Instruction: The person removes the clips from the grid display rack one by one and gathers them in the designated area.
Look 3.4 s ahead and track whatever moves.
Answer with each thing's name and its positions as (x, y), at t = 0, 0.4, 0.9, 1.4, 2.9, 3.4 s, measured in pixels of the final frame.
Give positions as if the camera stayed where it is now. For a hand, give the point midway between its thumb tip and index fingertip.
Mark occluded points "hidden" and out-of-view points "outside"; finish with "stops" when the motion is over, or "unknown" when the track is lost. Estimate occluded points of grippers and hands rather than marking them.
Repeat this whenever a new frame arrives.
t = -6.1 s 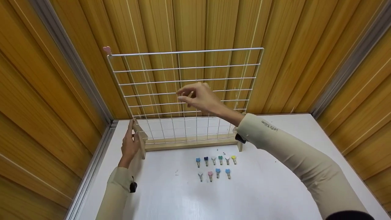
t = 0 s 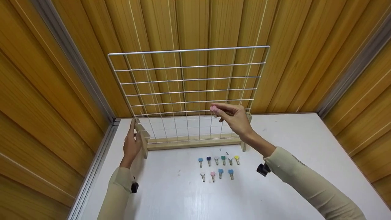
pink heart clip: (214, 110) (229, 124) (235, 140) (237, 155) (241, 174) (240, 174)
right hand: (217, 110) (232, 123) (237, 140) (239, 155) (244, 174) (243, 173)

